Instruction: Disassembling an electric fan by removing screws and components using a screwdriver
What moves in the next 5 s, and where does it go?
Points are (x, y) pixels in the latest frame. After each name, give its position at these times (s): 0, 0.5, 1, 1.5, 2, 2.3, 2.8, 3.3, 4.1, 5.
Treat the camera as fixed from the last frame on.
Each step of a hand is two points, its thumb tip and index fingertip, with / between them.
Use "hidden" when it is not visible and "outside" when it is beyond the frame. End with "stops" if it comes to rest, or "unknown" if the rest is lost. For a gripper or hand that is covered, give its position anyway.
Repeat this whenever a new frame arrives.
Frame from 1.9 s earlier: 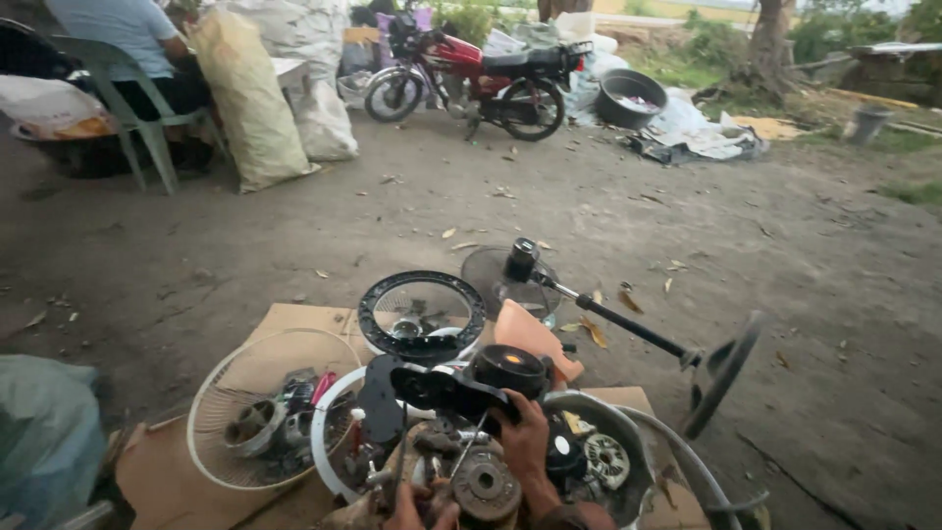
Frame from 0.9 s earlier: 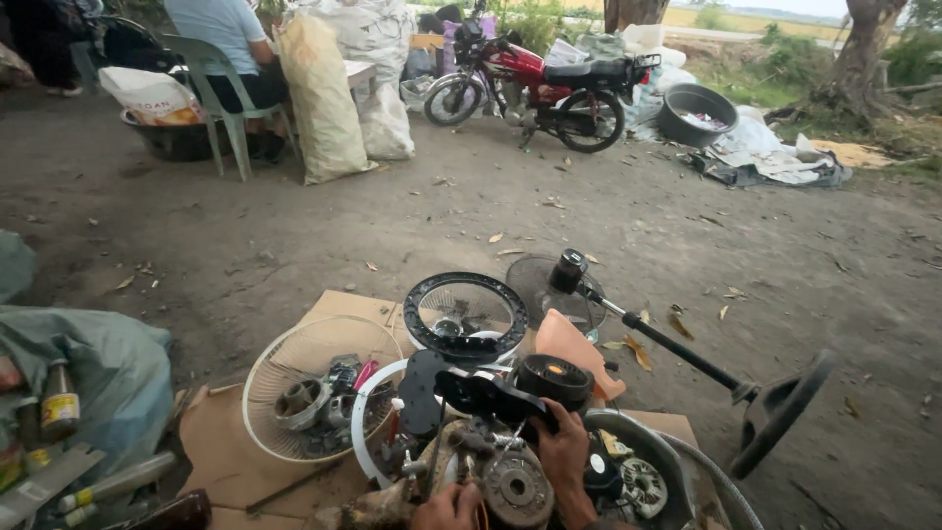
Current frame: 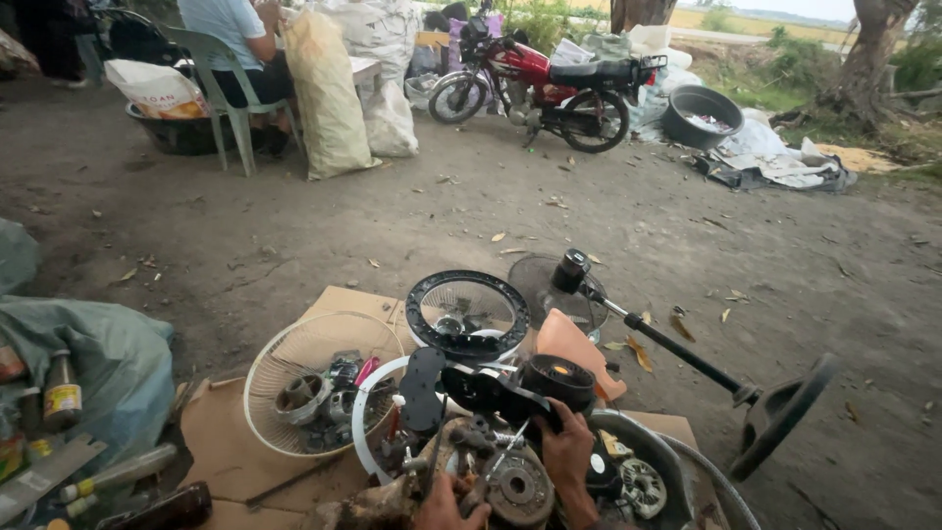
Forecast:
round black fan motor: (556, 381) (558, 383) (557, 383) (555, 384) (555, 384) (555, 382) (553, 382) (550, 383) (548, 385) (532, 384)
left hand: (485, 506)/(462, 491) (491, 511)/(462, 492) (486, 496)/(468, 499) (478, 495)/(477, 495) (469, 490)/(468, 493) (484, 510)/(463, 495) (487, 508)/(461, 496) (484, 508)/(461, 500) (500, 511)/(472, 500) (486, 503)/(486, 502)

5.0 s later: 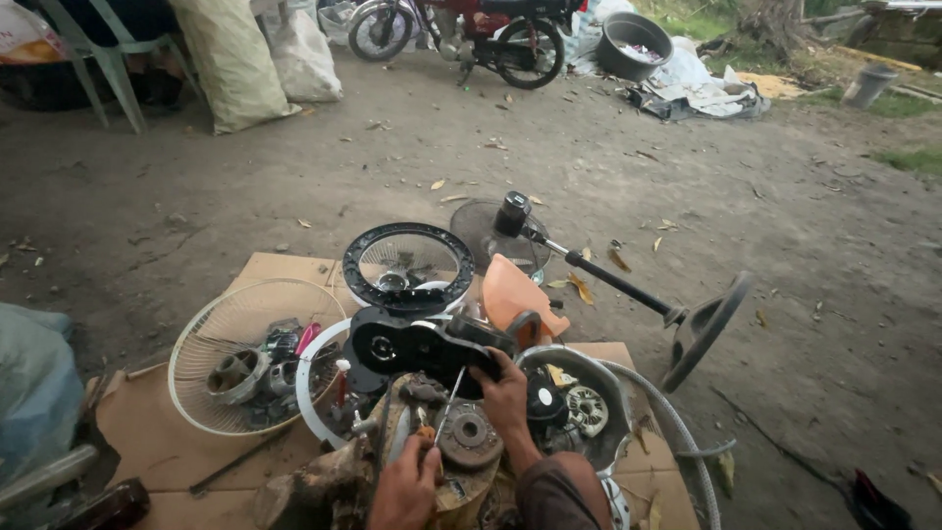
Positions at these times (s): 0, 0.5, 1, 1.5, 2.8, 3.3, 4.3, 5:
dark-handled screwdriver: (440, 427) (423, 398) (446, 381) (439, 394) (415, 376) (398, 369) (381, 353) (432, 376)
black plastic gearbox housing: (424, 350) (406, 353) (383, 385) (392, 396) (398, 387) (416, 359) (422, 368) (433, 360)
small dark plastic gear: hidden hidden hidden hidden hidden hidden (427, 357) (433, 395)
left hand: (433, 453)/(434, 452) (427, 433)/(421, 425) (441, 401)/(438, 389) (440, 407)/(432, 402) (419, 389)/(407, 402) (406, 388)/(402, 384) (409, 382)/(379, 360) (449, 414)/(431, 379)
right hand: (473, 373)/(480, 350) (465, 382)/(474, 362) (448, 403)/(449, 387) (450, 410)/(453, 394) (462, 391)/(465, 378) (481, 380)/(479, 375) (485, 371)/(486, 369) (504, 365)/(500, 360)

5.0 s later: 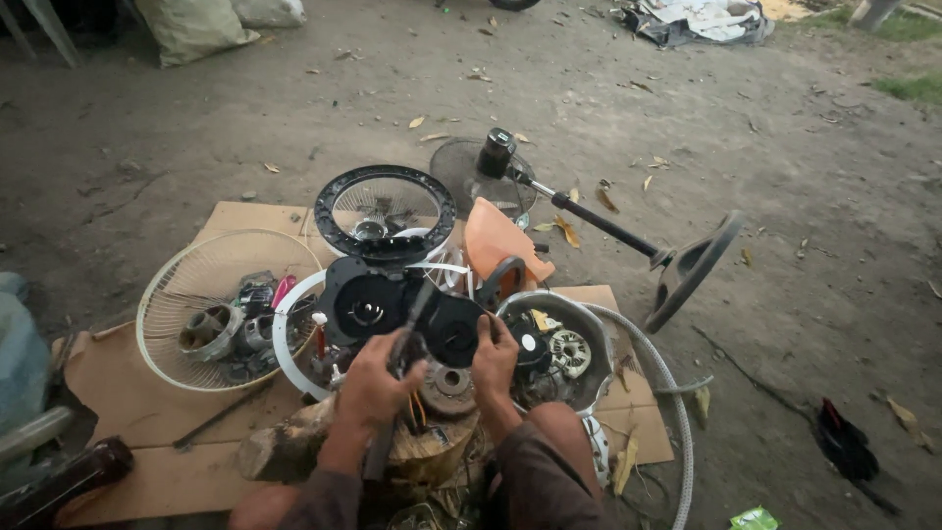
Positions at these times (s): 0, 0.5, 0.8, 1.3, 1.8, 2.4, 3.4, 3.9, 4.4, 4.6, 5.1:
dark-handled screwdriver: (408, 331) (396, 342) (404, 349) (402, 358) (396, 348) (390, 336) (389, 346) (389, 335) (422, 340) (430, 339) (348, 328)
black plastic gearbox housing: (409, 315) (410, 323) (415, 318) (420, 317) (418, 316) (405, 352) (416, 385) (408, 385) (440, 346) (399, 361) (466, 306)
small dark plastic gear: (409, 350) (414, 369) (417, 381) (422, 374) (415, 372) hidden hidden hidden hidden hidden hidden
left hand: (426, 369)/(408, 335) (405, 363)/(396, 347) (420, 370)/(416, 366) (416, 393)/(419, 356) (413, 374)/(412, 362) (398, 362)/(408, 334) (411, 360)/(394, 328) (412, 346)/(390, 325) (451, 359)/(417, 336) (460, 375)/(419, 351) (378, 332)/(365, 338)
right hand: (483, 318)/(479, 313) (489, 318)/(484, 313) (492, 318)/(490, 312) (496, 320)/(493, 315) (495, 320)/(492, 314) (466, 328)/(463, 321) (427, 357)/(435, 358) (404, 390)/(409, 384) (459, 331)/(459, 339) (462, 339)/(454, 332) (527, 300)/(523, 306)

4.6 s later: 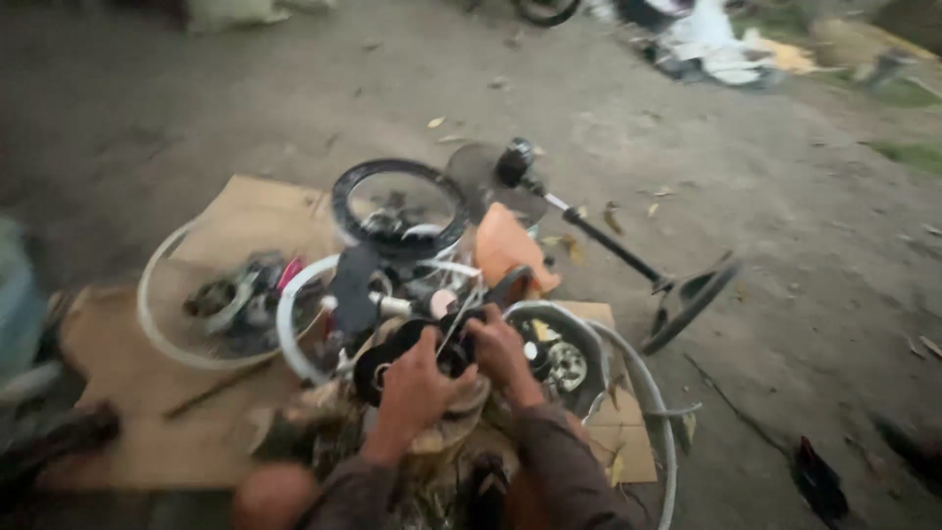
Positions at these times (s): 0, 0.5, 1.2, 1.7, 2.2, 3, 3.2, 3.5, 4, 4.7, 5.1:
dark-handled screwdriver: (447, 336) (369, 316) (364, 323) (367, 331) (370, 339) (345, 337) (348, 334) (345, 341) (341, 337) (378, 350) (372, 340)
black plastic gearbox housing: (412, 353) (478, 308) (471, 289) (410, 319) (437, 292) (411, 290) (410, 293) (433, 297) (438, 290) (426, 291) (437, 297)
round black fan motor: hidden hidden hidden (435, 364) (442, 343) (409, 348) (409, 349) (418, 349) (405, 348) (425, 370) (441, 369)
left hand: (474, 373)/(435, 346) (398, 322)/(383, 327) (393, 331)/(379, 331) (390, 327)/(391, 362) (404, 340)/(391, 345) (371, 320)/(360, 332) (379, 323)/(369, 343) (380, 328)/(379, 353) (379, 334)/(339, 337) (404, 358)/(373, 367) (393, 350)/(392, 342)
right hand: (473, 339)/(467, 332) (539, 308)/(534, 314) (543, 315)/(529, 320) (477, 327)/(467, 337) (506, 319)/(495, 327) (473, 323)/(489, 300) (474, 324)/(477, 303) (494, 318)/(488, 313) (515, 319)/(510, 315) (485, 313)/(486, 315) (496, 317)/(492, 313)

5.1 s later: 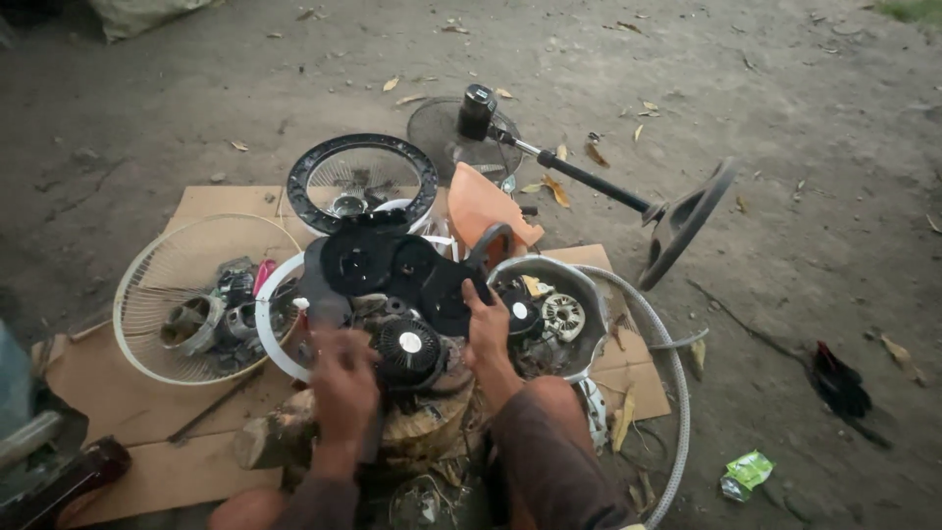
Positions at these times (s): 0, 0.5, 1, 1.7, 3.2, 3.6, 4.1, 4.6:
dark-handled screwdriver: (336, 336) (346, 325) (263, 326) (382, 337) (389, 342) (408, 357) (414, 362) (415, 364)
black plastic gearbox housing: (405, 275) (406, 278) (363, 325) (419, 281) (460, 272) (462, 264) (470, 261) (472, 258)
left hand: (361, 342)/(358, 334) (364, 341)/(361, 340) (305, 323)/(293, 328) (387, 368)/(381, 340) (390, 365)/(373, 334) (398, 380)/(391, 362) (400, 386)/(396, 368) (402, 389)/(397, 364)
right hand: (469, 286)/(467, 282) (485, 285)/(474, 283) (488, 297)/(419, 305) (422, 344)/(456, 273) (464, 295)/(471, 278) (459, 298)/(476, 274) (467, 291)/(488, 270) (468, 287)/(493, 261)

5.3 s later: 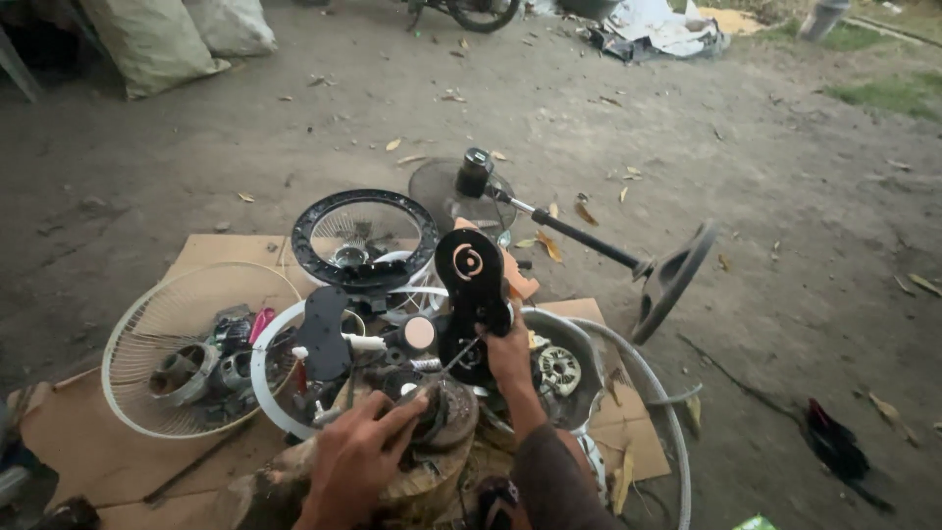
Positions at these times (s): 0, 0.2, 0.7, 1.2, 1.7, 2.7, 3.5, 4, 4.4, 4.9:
dark-handled screwdriver: (422, 393) (424, 397) (409, 389) (405, 384) (403, 372) (391, 371) (394, 375) (386, 372) stops
black plastic gearbox housing: (474, 299) (466, 313) (458, 319) (464, 324) (461, 325) (455, 331) stops
left hand: (411, 422)/(422, 401) (412, 423)/(420, 397) (405, 403)/(398, 392) (389, 410)/(379, 381) (384, 402)/(376, 375) (369, 394)/(365, 375) (365, 388)/(358, 380) (365, 395)/(354, 376) (362, 398)/(359, 377) (370, 400)/(364, 371)
right hand: (480, 332)/(500, 301) (480, 340)/(486, 305) (471, 341)/(481, 310) (477, 344)/(495, 317) (475, 346)/(483, 316) stops

